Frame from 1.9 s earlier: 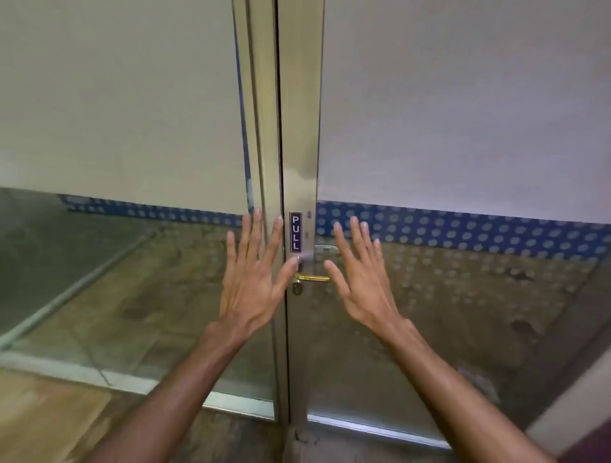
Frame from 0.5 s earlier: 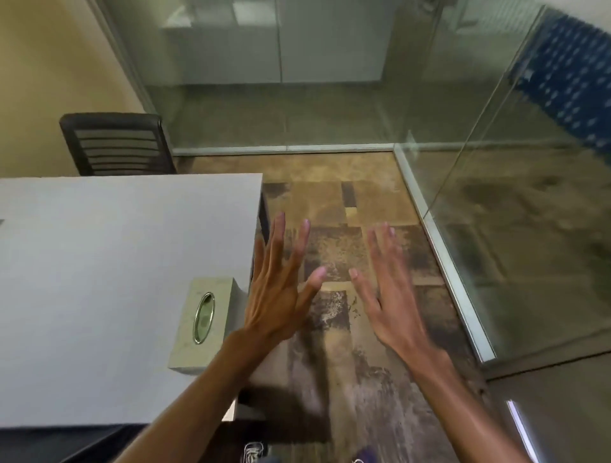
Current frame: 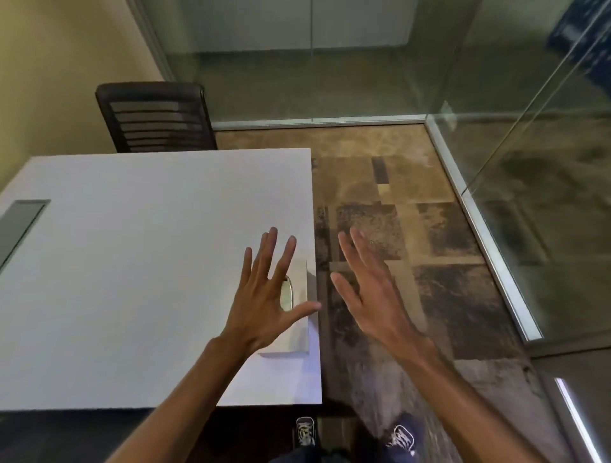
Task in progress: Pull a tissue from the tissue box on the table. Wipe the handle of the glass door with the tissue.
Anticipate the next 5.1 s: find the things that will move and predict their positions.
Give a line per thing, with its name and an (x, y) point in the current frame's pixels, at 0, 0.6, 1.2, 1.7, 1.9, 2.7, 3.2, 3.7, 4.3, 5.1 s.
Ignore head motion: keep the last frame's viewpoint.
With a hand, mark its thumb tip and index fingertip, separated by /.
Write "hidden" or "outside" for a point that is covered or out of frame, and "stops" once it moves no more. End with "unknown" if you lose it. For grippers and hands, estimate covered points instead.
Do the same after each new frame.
white paper tissue: hidden hidden hidden hidden (278, 294) (275, 303) (305, 283) (475, 294) outside outside
left hand: (320, 301)/(291, 235) (290, 325)/(269, 277) (287, 324)/(264, 284) (287, 324)/(264, 284) (286, 325)/(263, 283) (287, 325)/(263, 284) (302, 316)/(279, 262) (409, 310)/(415, 242) outside outside
right hand: (334, 271)/(344, 230) (280, 299)/(280, 295) (281, 313)/(283, 297) (284, 310)/(284, 305) (288, 306)/(282, 302) (281, 300)/(278, 301) (307, 288)/(309, 283) (478, 315)/(480, 303) outside outside

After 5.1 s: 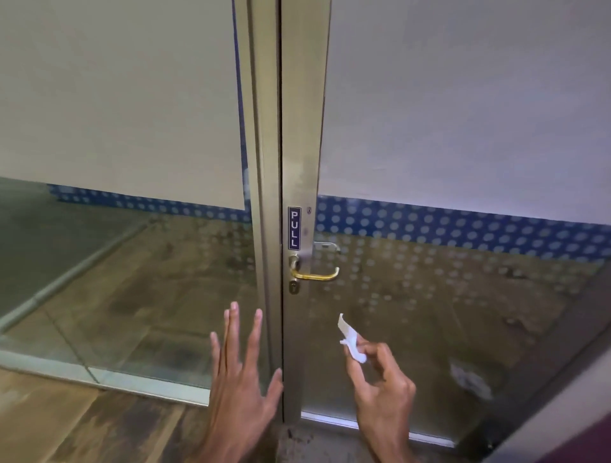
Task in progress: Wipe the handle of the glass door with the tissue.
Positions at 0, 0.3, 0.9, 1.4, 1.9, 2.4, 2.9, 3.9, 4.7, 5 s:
white paper tissue: (350, 339) (331, 289) (326, 173) (312, 185) (308, 220) (311, 216) (309, 221) (309, 216) (308, 230) (308, 217)
left hand: (281, 375)/(257, 312) (271, 303)/(253, 255) (287, 239)/(267, 200) (293, 226)/(275, 192) (292, 218)/(277, 190) (291, 211)/(277, 182) (290, 210)/(276, 180) stops
right hand: (345, 352)/(356, 357) (344, 290)/(347, 299) (323, 191)/(326, 178) (310, 215)/(308, 192) (304, 251)/(304, 225) (300, 247)/(306, 218) (297, 254)/(305, 222) (292, 249)/(304, 217) (293, 261)/(304, 232) (298, 247)/(306, 216)

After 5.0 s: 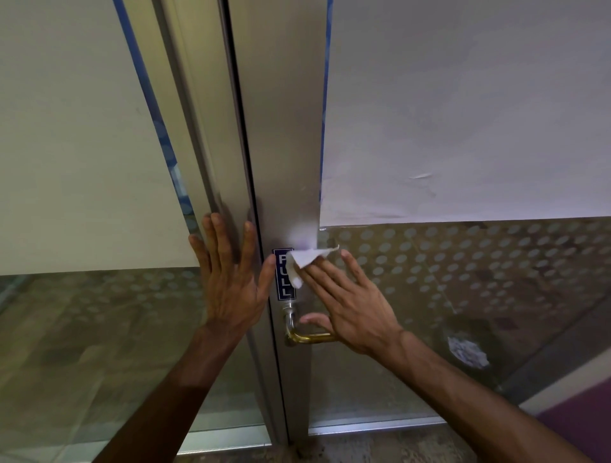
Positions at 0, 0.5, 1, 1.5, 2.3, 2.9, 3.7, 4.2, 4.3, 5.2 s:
white paper tissue: (306, 261) (304, 283) (303, 259) (304, 232) (300, 274) (306, 259) (311, 286) (311, 258) (311, 280) (291, 264)
right hand: (301, 314)/(304, 259) (306, 335)/(305, 284) (305, 315)/(298, 262) (296, 290)/(299, 233) (296, 329)/(297, 277) (291, 314)/(299, 263) (300, 337)/(302, 286) (292, 312)/(302, 259) (295, 329)/(302, 279) (301, 262)/(301, 249)

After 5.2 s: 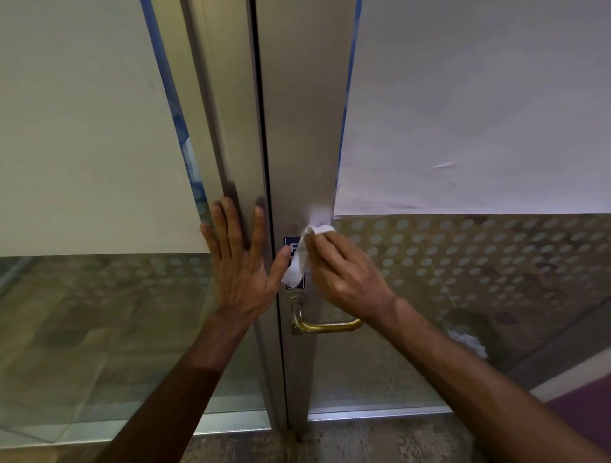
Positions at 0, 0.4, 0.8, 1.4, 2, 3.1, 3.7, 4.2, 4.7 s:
white paper tissue: (303, 253) (316, 255) (317, 251) (318, 229) (312, 239) (313, 259) (295, 321) (312, 317) (330, 313)
left hand: (287, 243)/(253, 205) (288, 242)/(253, 205) (288, 244)/(254, 205) (287, 243)/(253, 205) (286, 244)/(253, 205) (284, 242)/(254, 203) (276, 272)/(248, 233) (273, 272)/(245, 234) (277, 267)/(251, 228)
right hand: (313, 251)/(314, 238) (315, 266)/(312, 257) (316, 260)/(311, 250) (317, 265)/(313, 222) (312, 284)/(307, 233) (330, 271)/(311, 260) (308, 314)/(300, 313) (299, 320)/(292, 302) (336, 328)/(328, 330)

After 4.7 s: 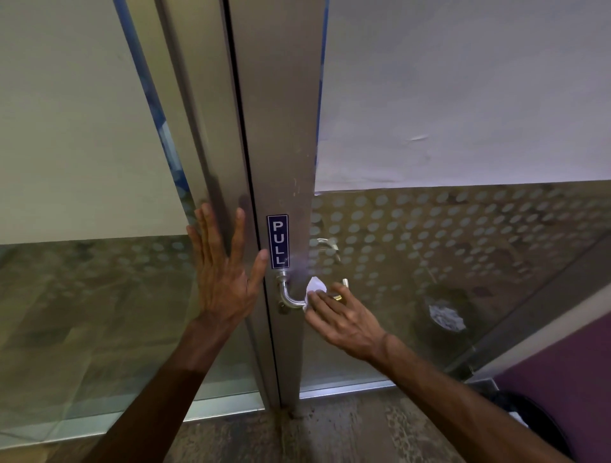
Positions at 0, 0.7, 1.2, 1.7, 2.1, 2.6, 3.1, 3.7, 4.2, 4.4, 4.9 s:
white paper tissue: (315, 289) (334, 298) (333, 294) (322, 302) (329, 300) (335, 289) (294, 304) (282, 306) (299, 301) (306, 299) (323, 295)
left hand: (261, 245)/(233, 207) (267, 246)/(239, 209) stops
right hand: (321, 303)/(314, 305) (347, 293)/(344, 274) (340, 295)/(334, 284) (329, 306)/(337, 304) (349, 302)/(347, 285) (347, 298)/(332, 293) (298, 305)/(294, 298) (288, 306)/(287, 304) (296, 299)/(286, 295) (294, 306)/(284, 296) (329, 299)/(325, 302)

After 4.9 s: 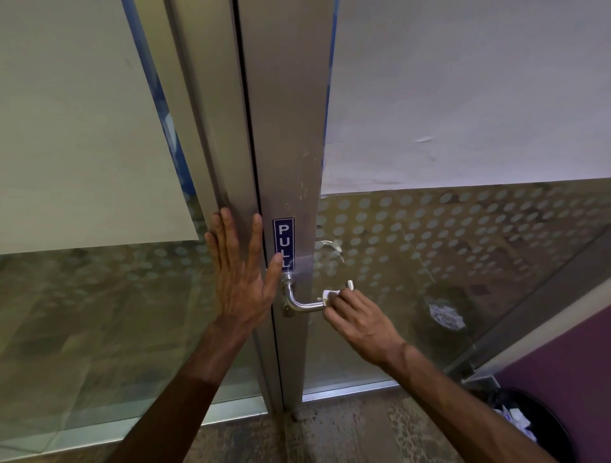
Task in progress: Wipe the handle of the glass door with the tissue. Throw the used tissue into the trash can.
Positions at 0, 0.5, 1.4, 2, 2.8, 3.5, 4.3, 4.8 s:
white paper tissue: (330, 297) (347, 309) (290, 311) (308, 347) (369, 342) (428, 352) (563, 426) outside
left hand: (276, 249)/(250, 212) (277, 248)/(252, 211) (277, 249)/(250, 211) (282, 303)/(275, 282) (357, 353)/(365, 347) (431, 361)/(420, 354) (512, 417)/(488, 357) outside/(602, 384)
right hand: (337, 301)/(332, 305) (351, 302)/(353, 302) (290, 310)/(284, 304) (312, 348)/(314, 336) (373, 340)/(375, 339) (436, 361)/(429, 349) (576, 453)/(566, 432) outside

